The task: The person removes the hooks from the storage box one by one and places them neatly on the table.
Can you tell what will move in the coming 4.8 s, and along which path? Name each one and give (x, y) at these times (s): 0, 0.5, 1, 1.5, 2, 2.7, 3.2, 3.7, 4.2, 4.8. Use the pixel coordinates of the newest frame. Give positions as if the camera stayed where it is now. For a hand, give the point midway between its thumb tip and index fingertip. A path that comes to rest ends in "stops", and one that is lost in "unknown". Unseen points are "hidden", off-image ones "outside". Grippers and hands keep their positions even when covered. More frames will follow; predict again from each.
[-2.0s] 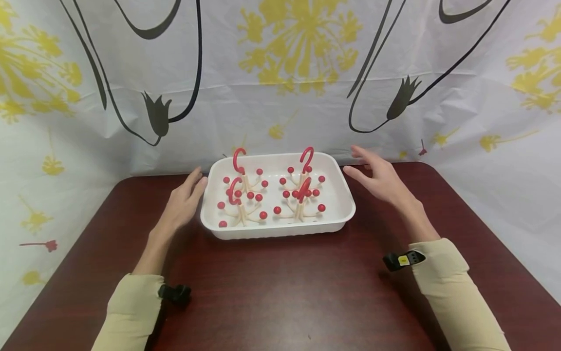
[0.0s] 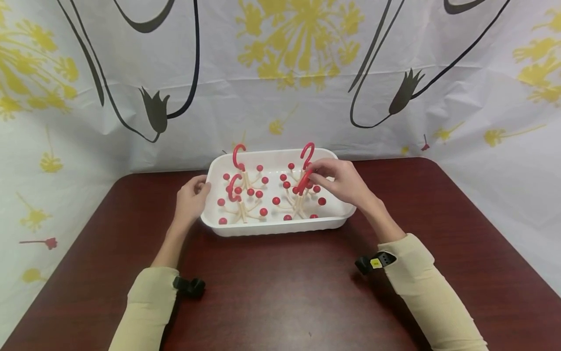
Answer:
red and beige multi-prong hook: (300, 197) (307, 187) (326, 174) (351, 165) (374, 160) (378, 167) (371, 166) stops
right hand: (313, 177) (321, 163) (341, 149) (370, 138) (396, 133) (399, 144) (392, 146) (392, 147) (396, 144) (385, 136)

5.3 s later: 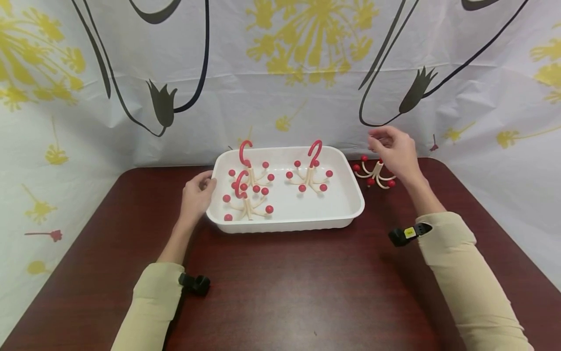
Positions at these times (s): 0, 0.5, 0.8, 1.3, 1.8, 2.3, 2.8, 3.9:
red and beige multi-prong hook: (311, 169) (311, 169) (311, 169) (311, 169) (310, 169) (311, 169) (317, 162) (362, 150)
right hand: (374, 135) (354, 140) (342, 140) (327, 143) (325, 146) (330, 149) (338, 139) (392, 124)

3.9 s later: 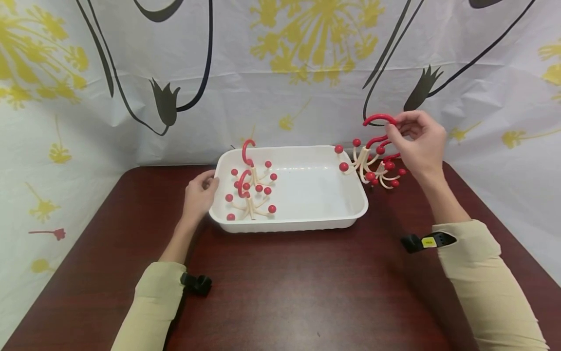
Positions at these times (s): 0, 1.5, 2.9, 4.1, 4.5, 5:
red and beige multi-prong hook: (366, 150) (439, 157) (424, 166) stops
right hand: (396, 123) (476, 132) (453, 149) (453, 147) (456, 140) (438, 135)

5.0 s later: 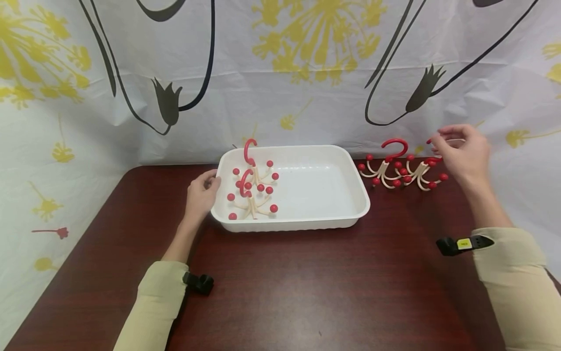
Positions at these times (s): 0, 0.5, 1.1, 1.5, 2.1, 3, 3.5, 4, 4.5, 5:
right hand: (441, 135) (414, 133) (380, 135) (358, 137) (329, 143) (294, 157) (274, 164) (261, 170) (254, 173) (258, 177)

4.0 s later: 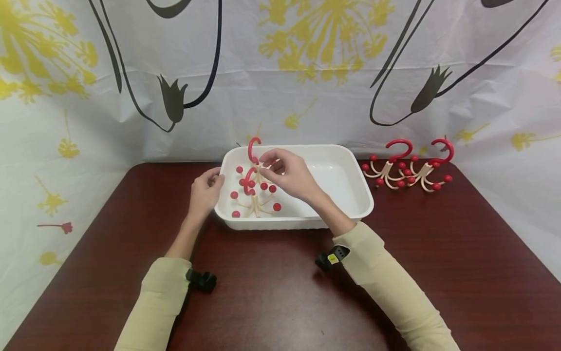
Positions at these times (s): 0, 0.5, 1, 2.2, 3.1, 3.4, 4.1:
red and beige multi-prong hook: (254, 197) (254, 197) (255, 196) (264, 178) (302, 159) (319, 156) (362, 155)
right hand: (265, 168) (258, 171) (262, 176) (280, 157) (327, 138) (346, 136) (393, 133)

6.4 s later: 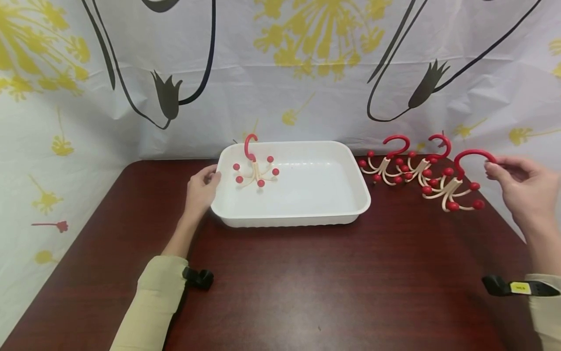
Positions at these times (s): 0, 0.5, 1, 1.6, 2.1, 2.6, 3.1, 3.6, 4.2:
red and beige multi-prong hook: (455, 182) (452, 191) stops
right hand: (497, 162) (489, 171) (488, 175) (488, 175) (496, 163) (489, 149) (457, 147) (419, 142) (379, 137)

